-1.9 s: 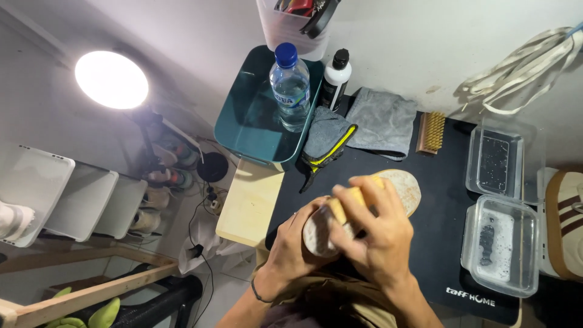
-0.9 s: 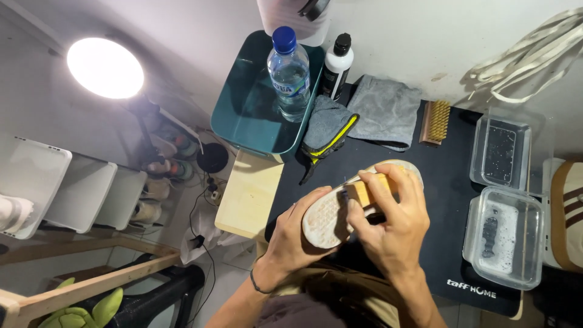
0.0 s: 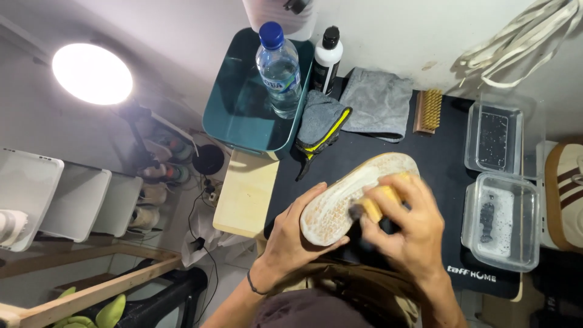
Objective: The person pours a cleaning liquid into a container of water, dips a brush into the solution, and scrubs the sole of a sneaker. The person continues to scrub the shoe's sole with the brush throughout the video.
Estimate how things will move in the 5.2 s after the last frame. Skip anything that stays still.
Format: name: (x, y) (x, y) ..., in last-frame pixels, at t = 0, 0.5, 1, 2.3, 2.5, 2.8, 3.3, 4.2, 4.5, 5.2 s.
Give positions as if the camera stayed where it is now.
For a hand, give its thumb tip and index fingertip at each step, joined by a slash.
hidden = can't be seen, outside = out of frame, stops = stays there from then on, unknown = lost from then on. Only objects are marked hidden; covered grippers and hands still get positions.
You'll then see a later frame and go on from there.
wooden scrub brush with dark bristles: (384, 199) (355, 225) (370, 222) (369, 207) (337, 219) (325, 224) (355, 197) (401, 191) (398, 179) (393, 166)
left hand: (347, 244)/(320, 187) (342, 246)/(320, 192) (346, 246)/(323, 194) (344, 244)/(324, 195) (339, 235)/(329, 196) (326, 230)/(324, 201) (341, 237)/(320, 192) (348, 241)/(325, 191) stops
right hand: (366, 212)/(367, 193) (335, 250)/(338, 228) (347, 239)/(352, 225) (347, 226)/(352, 209) (314, 249)/(318, 224) (304, 254)/(304, 230) (331, 218)/(335, 190) (378, 203)/(381, 185) (376, 189)/(382, 174) (376, 174)/(382, 152)

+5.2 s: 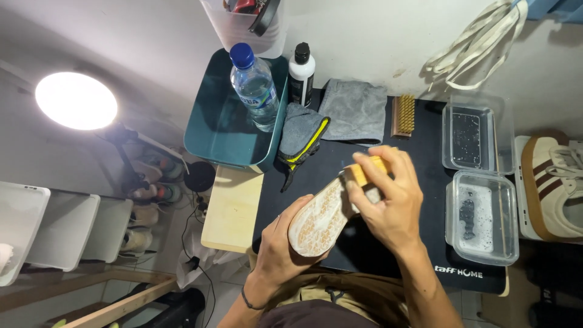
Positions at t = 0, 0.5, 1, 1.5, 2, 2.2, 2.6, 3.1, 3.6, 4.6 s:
wooden scrub brush with dark bristles: (368, 170) (351, 198) (359, 190) (363, 209) (343, 198) (360, 183) (315, 212) (335, 192) (316, 245) (348, 212)
left hand: (333, 251)/(304, 198) (334, 253)/(304, 198) (333, 252)/(303, 198) (332, 247)/(306, 199) (332, 245)/(305, 197) (333, 250)/(303, 198) (315, 239)/(301, 202) (327, 242)/(302, 199) (310, 230)/(304, 199) (331, 248)/(304, 198)
right hand: (353, 180)/(356, 157) (338, 221)/(333, 196) (338, 205)/(340, 184) (348, 235)/(346, 211) (325, 220)/(328, 196) (341, 194)/(345, 172) (294, 229)/(298, 207) (316, 203)/(317, 184) (304, 278)/(296, 255) (328, 226)/(333, 214)

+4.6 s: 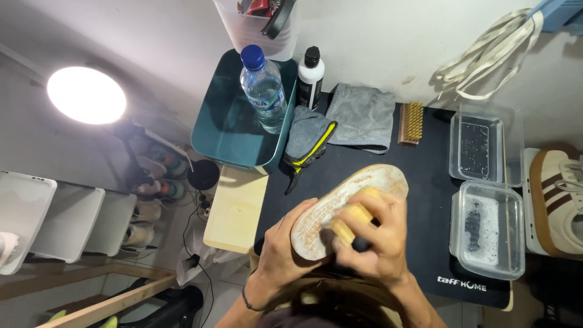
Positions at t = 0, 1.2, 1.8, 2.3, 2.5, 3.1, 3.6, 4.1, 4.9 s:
wooden scrub brush with dark bristles: (353, 218) (326, 219) (354, 190) (303, 241) (344, 202) (371, 210) (351, 230) (381, 183) (335, 217)
left hand: (334, 253)/(309, 201) (317, 233)/(307, 201) (334, 259)/(307, 205) (315, 234)/(310, 205) (332, 250)/(307, 202) (334, 251)/(308, 202) (334, 248)/(310, 200) (338, 252)/(311, 202) (328, 242)/(312, 200)
right hand: (332, 231)/(338, 219) (301, 241)/(305, 218) (334, 198)/(339, 180) (286, 268)/(278, 248) (328, 215)/(332, 194) (351, 224)/(355, 207) (336, 257)/(336, 235) (365, 189)/(371, 171) (312, 241)/(318, 214)

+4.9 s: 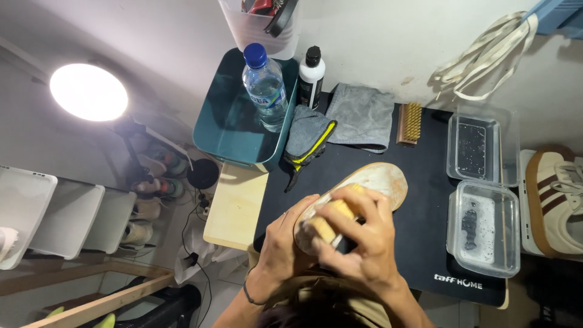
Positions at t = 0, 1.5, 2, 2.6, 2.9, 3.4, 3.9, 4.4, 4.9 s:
wooden scrub brush with dark bristles: (335, 214) (358, 205) (395, 169) (394, 160) (399, 176) (353, 227) (385, 198) (323, 235) (356, 185)
left hand: (328, 239)/(312, 198) (336, 250)/(312, 199) (339, 250)/(313, 198) (341, 251)/(313, 197) (339, 248)/(314, 197) (333, 240)/(313, 196) (339, 251)/(313, 200) (316, 229)/(312, 198) (336, 249)/(310, 198)
right hand: (313, 237)/(318, 211) (336, 220)/(341, 202) (375, 180)/(381, 162) (380, 165)/(386, 148) (381, 181)/(387, 164) (336, 251)/(338, 232) (369, 205)/(373, 189) (308, 270)/(303, 243) (340, 191)/(344, 174)

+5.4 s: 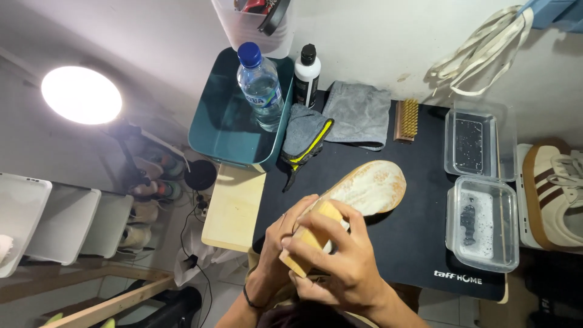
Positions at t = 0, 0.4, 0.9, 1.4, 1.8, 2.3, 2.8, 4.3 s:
wooden scrub brush with dark bristles: (311, 237) (328, 237) (387, 192) (354, 218) (353, 199) (383, 167) (345, 192) (324, 235)
left hand: (316, 230)/(311, 200) (316, 229)/(313, 204) (338, 249)/(311, 198) (331, 242)/(312, 196) (337, 247)/(312, 196) (340, 250)/(313, 199) (336, 242)/(311, 196) (322, 234)/(312, 200)
right hand: (293, 267)/(287, 243) (312, 270)/(309, 245) (368, 203)/(373, 185) (338, 245)/(334, 223) (335, 224)/(335, 199) (367, 174)/(371, 158) (328, 203)/(331, 181) (309, 269)/(304, 242)

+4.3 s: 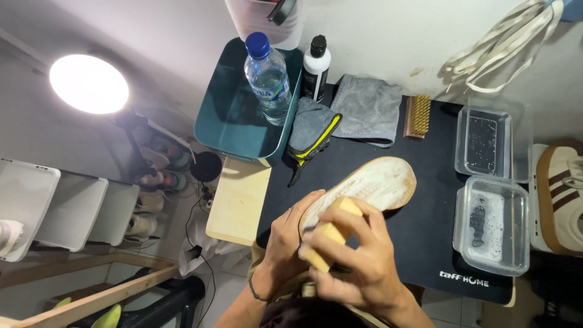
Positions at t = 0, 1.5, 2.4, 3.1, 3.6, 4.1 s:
gum-soled sneaker: (355, 197) (358, 207) (354, 198) (351, 193) (349, 190) (344, 185)
wooden scrub brush with dark bristles: (330, 232) (361, 208) (388, 194) (393, 168) (426, 163) (402, 195)
left hand: (327, 231)/(318, 195) (344, 246)/(321, 198) (344, 240)/(320, 192) (338, 231)/(317, 186) (336, 230)/(313, 182) (323, 221)/(305, 176)
right hand: (313, 266)/(309, 239) (340, 230)/(342, 209) (365, 204)/(374, 185) (375, 181)/(379, 159) (406, 169)/(409, 153) (389, 214)/(390, 192)

